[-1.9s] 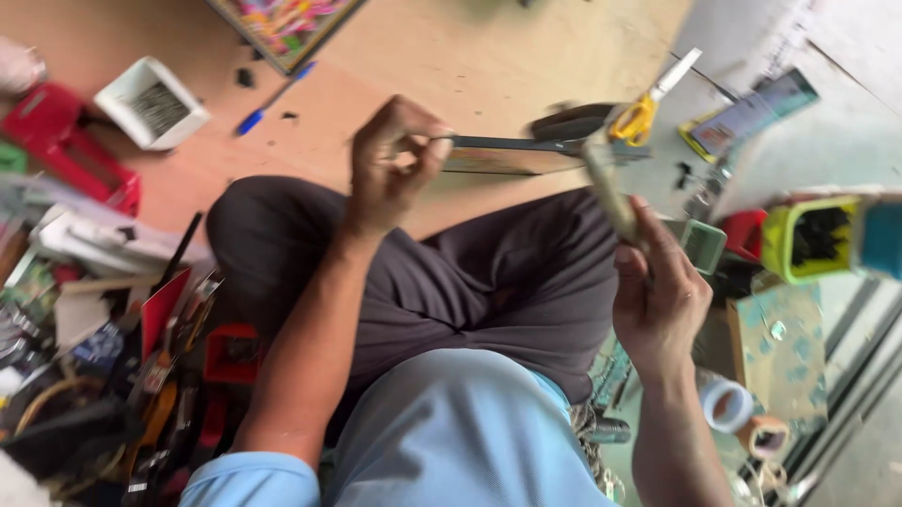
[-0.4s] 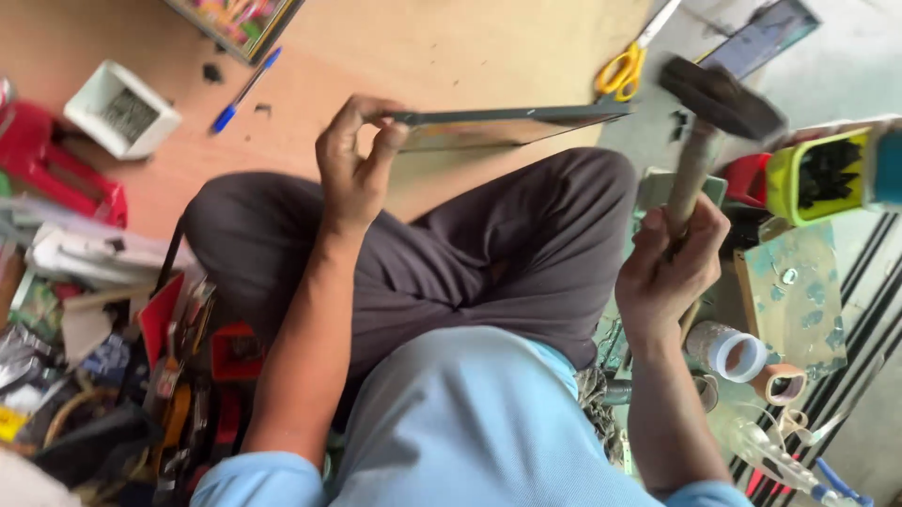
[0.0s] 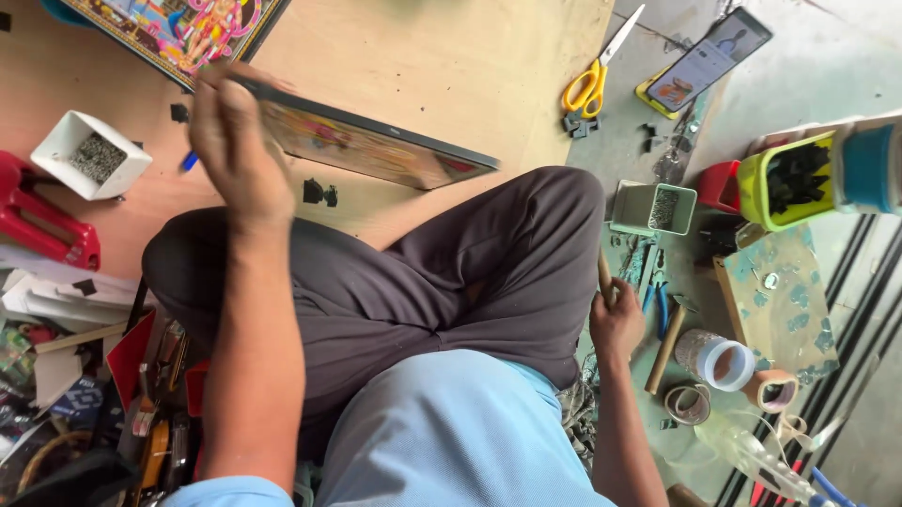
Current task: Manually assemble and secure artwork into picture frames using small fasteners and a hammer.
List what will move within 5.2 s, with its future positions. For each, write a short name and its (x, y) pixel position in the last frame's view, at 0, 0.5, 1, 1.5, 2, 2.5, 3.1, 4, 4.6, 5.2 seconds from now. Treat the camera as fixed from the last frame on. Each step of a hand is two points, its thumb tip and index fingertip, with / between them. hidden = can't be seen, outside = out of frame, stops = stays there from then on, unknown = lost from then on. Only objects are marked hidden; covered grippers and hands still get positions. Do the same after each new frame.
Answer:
black-edged picture frame: (364, 141) (339, 144) (332, 132) (334, 137) (330, 136) (324, 136) (315, 137) (316, 153) stops
wooden-handled hammer: (605, 275) (593, 301) stops
small black corner piece: hidden (584, 130) (608, 146) (598, 121) (462, 142) (451, 150) (449, 150) (448, 166) stops
left hand: (239, 88)/(264, 86) (416, 153)/(403, 131) (472, 176)/(414, 145) (462, 164)/(410, 145) (469, 168)/(409, 144) (460, 172)/(416, 143) (466, 164)/(447, 142) (447, 173)/(440, 150) (454, 171)/(444, 153) (447, 173)/(438, 152)
right hand: (605, 288)/(619, 277) (569, 137)/(588, 121) (598, 149)/(599, 136) (604, 105)/(600, 101) (472, 152)/(484, 124) (470, 168)/(451, 140) (662, 171)/(662, 164) (653, 211)/(651, 207) (667, 204)/(675, 202) (682, 195)/(682, 194)

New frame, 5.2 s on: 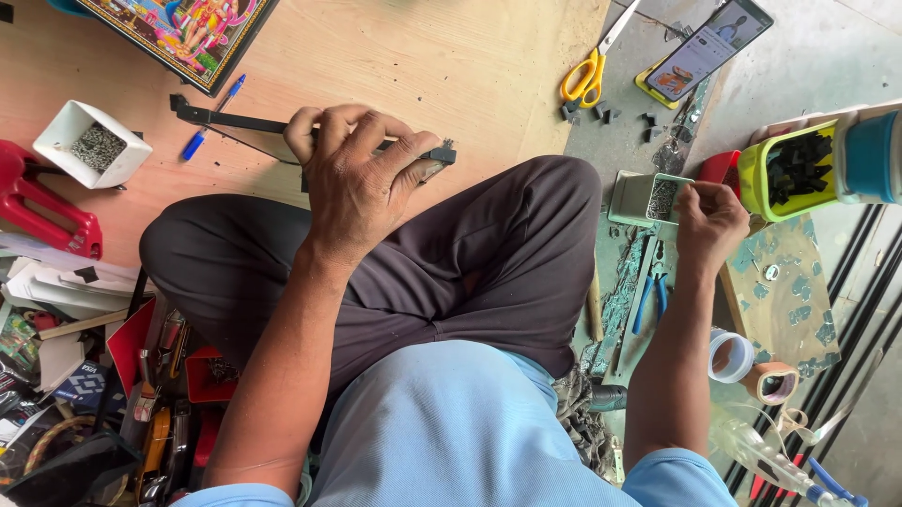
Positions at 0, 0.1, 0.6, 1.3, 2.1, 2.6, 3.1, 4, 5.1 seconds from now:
black-edged picture frame: (303, 139) (306, 141) (304, 146) (301, 139) (303, 144) (305, 146) (308, 146) (299, 150) (449, 118)
wooden-handled hammer: (593, 299) (593, 299) (593, 299) (593, 299) (593, 299) (593, 299) (572, 272) (509, 196) hidden
small black corner piece: (445, 155) (445, 155) (439, 160) (429, 157) (428, 158) (441, 163) (442, 163) hidden (552, 66)
small nail: hidden hidden (502, 156) (436, 151) (430, 154) hidden hidden hidden hidden
left hand: (443, 165)/(434, 143) (447, 165)/(435, 143) (464, 169)/(409, 147) (454, 171)/(426, 142) (450, 173)/(428, 141) (452, 173)/(427, 149) (453, 169)/(424, 155) (457, 168)/(420, 144) (344, 144)/(333, 130)
right hand: (688, 187)/(689, 186) (676, 176)/(677, 177) (507, 149)/(514, 151) (445, 154)/(446, 144) (439, 162)/(439, 151) (625, 205)/(627, 202) (605, 255)/(615, 242) (573, 227)/(584, 177) (668, 192)/(674, 188)

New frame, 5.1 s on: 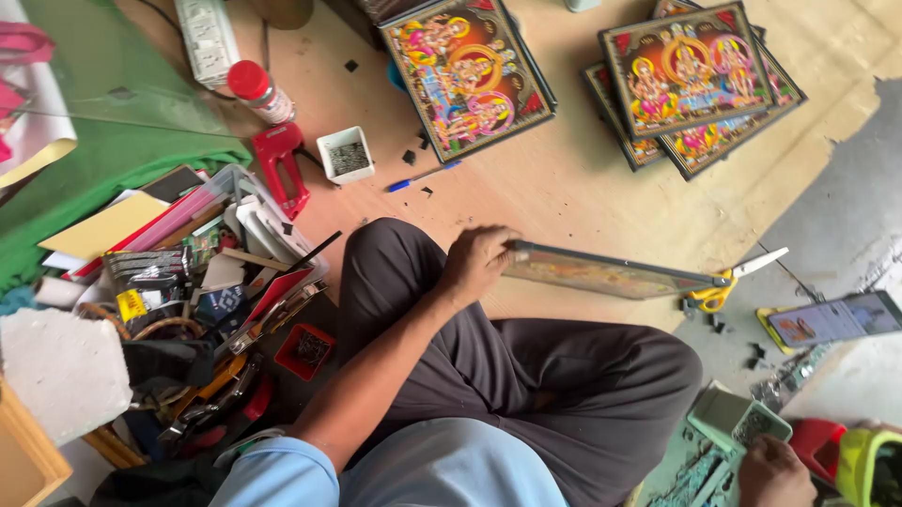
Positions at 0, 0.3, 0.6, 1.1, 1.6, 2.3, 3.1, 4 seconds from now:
wooden-handled hammer: hidden hidden hidden hidden hidden hidden outside (586, 316)
small black corner piece: (719, 280) (715, 277) (715, 274) (717, 296) (708, 295) (714, 300) (724, 305) (714, 301)
left hand: (523, 250)/(522, 237) (526, 251)/(525, 235) (524, 246)/(526, 238) (527, 263)/(534, 253) (526, 265)/(533, 255) stops
right hand: (756, 442)/(762, 441) (740, 425)/(747, 415) (753, 417)/(762, 421) (739, 383)/(740, 379) (545, 260)/(547, 266) (533, 267)/(542, 270) (651, 466)/(673, 460) (598, 348)/(606, 314)

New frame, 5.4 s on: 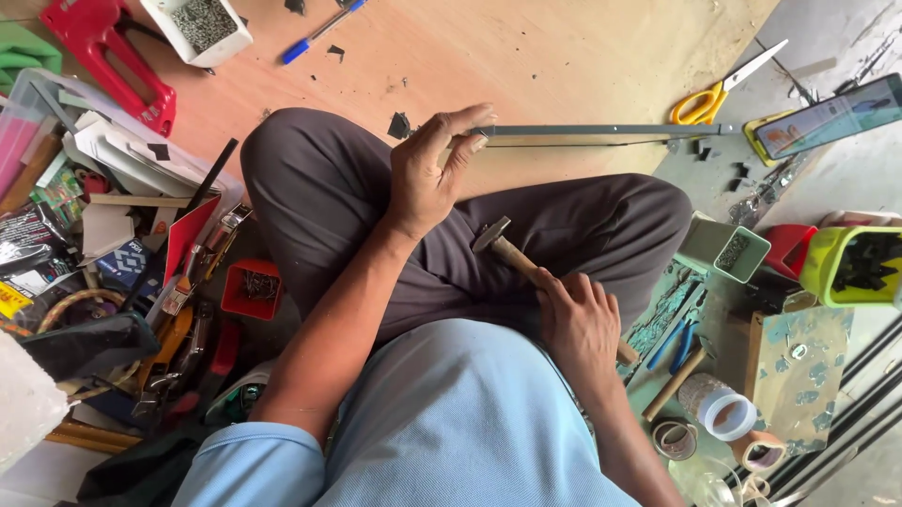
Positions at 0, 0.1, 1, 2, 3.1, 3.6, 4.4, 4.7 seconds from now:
black-edged picture frame: (585, 135) (585, 136) (584, 136) (583, 137) (608, 131) (596, 128) (589, 120) (582, 127)
small black corner piece: (722, 130) (721, 129) (715, 133) (715, 134) (736, 156) (728, 144) (738, 124) (725, 137)
left hand: (479, 135)/(485, 106) (476, 135)/(483, 102) (470, 143)/(471, 90) (470, 141)/(476, 100) (505, 104)/(508, 87) (493, 94)/(494, 84) (478, 77)/(474, 71) (474, 84)/(462, 90)
right hand: (543, 291)/(541, 267) (537, 277)/(536, 262) (493, 145)/(483, 133) (489, 144)/(475, 129) (481, 218)/(477, 191) (551, 174)/(553, 173) (547, 175)/(553, 161) (545, 170)/(551, 165)

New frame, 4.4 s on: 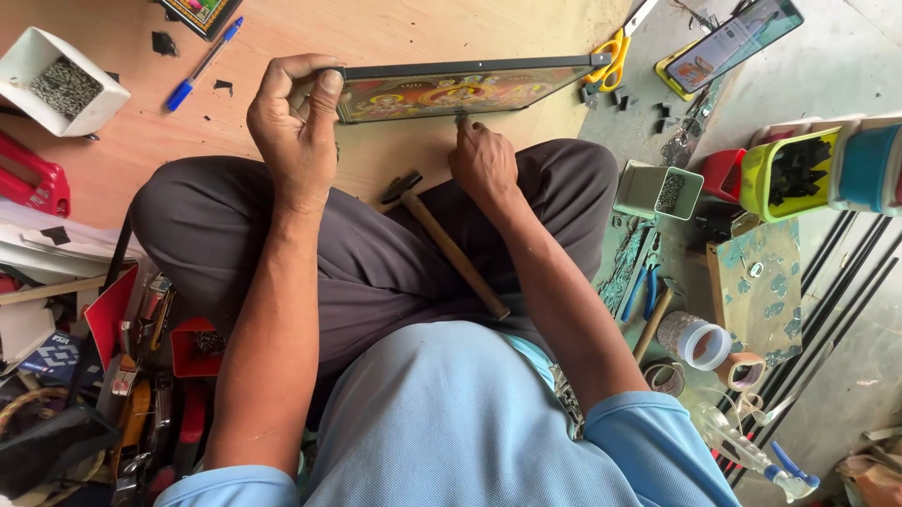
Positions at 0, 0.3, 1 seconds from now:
small black corner piece: (600, 59) (594, 74) (576, 82)
left hand: (336, 71)/(332, 66) (337, 78)/(329, 88) (356, 90)/(346, 87)
right hand: (464, 150)/(467, 134) (457, 146)/(461, 140) (427, 162)/(434, 158)

